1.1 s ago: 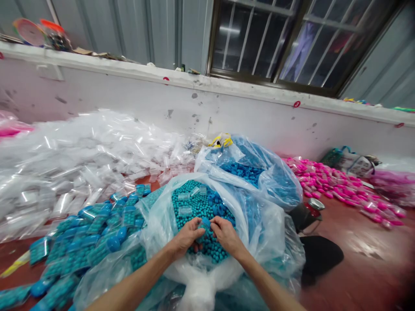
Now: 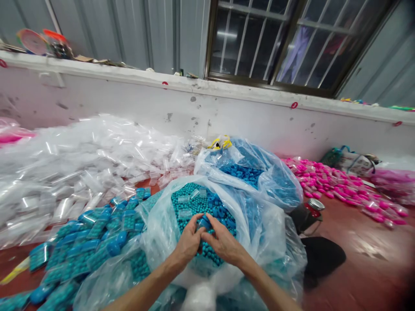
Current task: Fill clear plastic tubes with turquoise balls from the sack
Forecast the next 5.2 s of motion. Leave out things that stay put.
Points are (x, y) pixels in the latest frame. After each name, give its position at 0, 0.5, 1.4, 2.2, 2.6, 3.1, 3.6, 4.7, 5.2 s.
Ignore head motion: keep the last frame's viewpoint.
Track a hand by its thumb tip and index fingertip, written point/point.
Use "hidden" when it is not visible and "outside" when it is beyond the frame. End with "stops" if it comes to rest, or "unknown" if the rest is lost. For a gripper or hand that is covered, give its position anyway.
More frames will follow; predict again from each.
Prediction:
clear plastic tube: (185, 214) (185, 214) (185, 214) (199, 226) (200, 230) (199, 232) (202, 232) stops
left hand: (207, 227)/(206, 217) (209, 228)/(209, 224) (147, 211)/(149, 199) (204, 227)/(205, 228) (207, 225)/(205, 224) (205, 222)/(202, 224) (208, 225)/(206, 225) (208, 228)/(207, 215) (208, 225)/(207, 217)
right hand: (204, 237)/(204, 215) (195, 250)/(201, 221) (188, 218)/(186, 212) (203, 218)/(200, 219) (223, 215)/(223, 216) (215, 220)/(210, 213) (212, 222)/(206, 218) (213, 225)/(207, 223) (212, 225)/(209, 219)

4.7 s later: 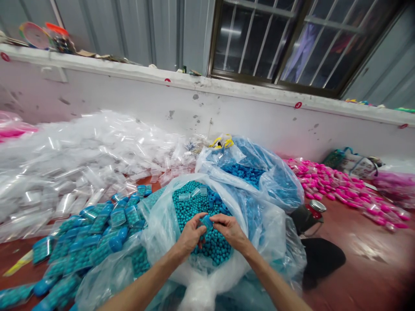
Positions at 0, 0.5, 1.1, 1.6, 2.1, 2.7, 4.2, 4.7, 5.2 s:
clear plastic tube: (203, 232) (204, 231) (203, 233) (204, 236) (144, 214) hidden hidden hidden hidden
blue tube cap: (207, 221) (208, 219) (206, 221) (205, 225) (152, 208) hidden hidden hidden hidden
clear plastic tube: (184, 197) (184, 197) (184, 197) (184, 197) (184, 197) hidden (205, 224) (204, 229) (196, 231)
left hand: (208, 227)/(207, 214) (209, 224)/(208, 215) (209, 227)/(208, 213) (209, 225)/(209, 223) (152, 211)/(154, 204) (188, 197)/(194, 192) unknown
right hand: (214, 224)/(208, 222) (213, 224)/(210, 218) (202, 251)/(205, 214) (197, 247)/(201, 222) (203, 242)/(200, 225) (198, 196)/(194, 193) (212, 227)/(207, 225) (218, 221)/(214, 218) (216, 218)/(212, 218)

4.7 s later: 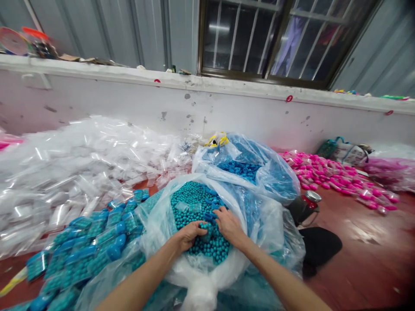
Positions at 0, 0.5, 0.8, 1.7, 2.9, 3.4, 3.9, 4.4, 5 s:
clear plastic tube: (203, 229) (196, 231) (198, 232) (199, 230) (203, 237) (204, 237) (200, 236) (201, 232) (202, 236)
left hand: (209, 234)/(209, 228) (204, 225)/(200, 228) (205, 227)/(201, 223) (203, 227)/(202, 221) (206, 233)/(209, 224) (208, 236)/(209, 220) (205, 228)/(204, 222) (205, 226)/(204, 213) (207, 228)/(207, 222)
right hand: (217, 220)/(213, 217) (215, 217)/(211, 217) (211, 218)/(213, 220) (207, 222)/(205, 221) (207, 229)/(214, 232) (209, 228)/(214, 235) (206, 228)/(209, 229) (204, 232)/(201, 218) (199, 245)/(200, 220)

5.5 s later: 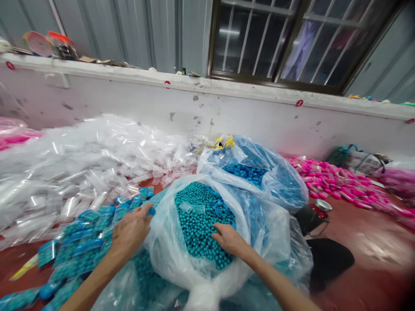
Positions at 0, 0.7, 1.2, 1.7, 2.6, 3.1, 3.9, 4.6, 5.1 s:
clear plastic tube: (143, 219) (138, 227) stops
blue tube cap: (151, 211) (147, 218) stops
clear plastic tube: (199, 209) (206, 219) (207, 226) (207, 225) (202, 229) (205, 230) (205, 235) (204, 236) (204, 230)
blue tube cap: hidden hidden hidden hidden hidden (217, 225) (210, 224) (207, 226) (208, 218)
left hand: (149, 214)/(151, 204) (202, 221)/(205, 218) (212, 232)/(208, 234) (210, 225)/(206, 228) (203, 222)/(203, 223) (208, 227)/(207, 226) (212, 229)/(212, 224) (209, 224)/(208, 219) (207, 220)/(205, 213)
right hand: (214, 235)/(212, 233) (212, 225)/(208, 222) (211, 215)/(206, 220) (221, 217)/(217, 219) (220, 220)/(216, 217) (215, 227)/(213, 226) (216, 225)/(209, 223) (215, 230)/(208, 228) (203, 234)/(204, 210)

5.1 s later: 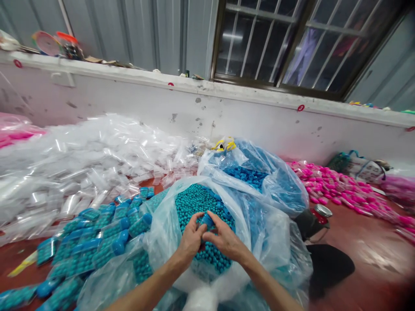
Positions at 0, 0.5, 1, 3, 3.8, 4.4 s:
clear plastic tube: (204, 232) (206, 237) (153, 212) hidden hidden hidden
blue tube cap: (207, 220) (207, 225) (162, 204) hidden hidden hidden
clear plastic tube: hidden hidden (190, 230) (200, 222) (203, 222) (200, 225)
left hand: (207, 222)/(205, 215) (213, 226)/(209, 221) (163, 208)/(164, 199) (198, 219)/(194, 213) (203, 219)/(201, 220) (205, 219)/(205, 216)
right hand: (203, 235)/(204, 212) (199, 247)/(204, 219) (207, 232)/(204, 218) unknown

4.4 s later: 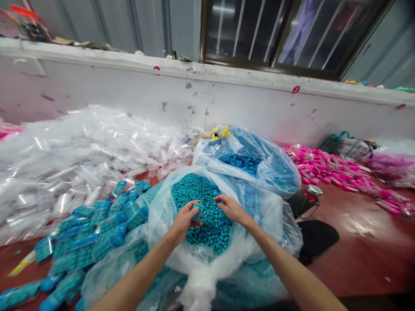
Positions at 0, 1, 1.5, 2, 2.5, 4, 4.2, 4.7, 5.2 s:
clear plastic tube: (197, 213) (196, 222) (195, 222) (195, 224) (196, 223) (194, 227) (192, 230) (123, 230) hidden
blue tube cap: hidden hidden hidden hidden (200, 214) (192, 216) (191, 220) (132, 217) hidden
left hand: (201, 207)/(201, 204) (198, 216)/(199, 211) (198, 217)/(198, 215) (199, 218)/(199, 213) (199, 219)/(198, 212) (199, 216)/(199, 213) (197, 220)/(198, 217) (130, 223)/(136, 211) (102, 237)/(107, 225)
right hand: (218, 207)/(212, 203) (207, 220)/(210, 224) (214, 215)/(209, 214) (213, 212)/(213, 213) (202, 212)/(199, 215) (191, 237)/(189, 211) (189, 244)/(187, 216) (159, 254)/(147, 219) (122, 243)/(113, 217)

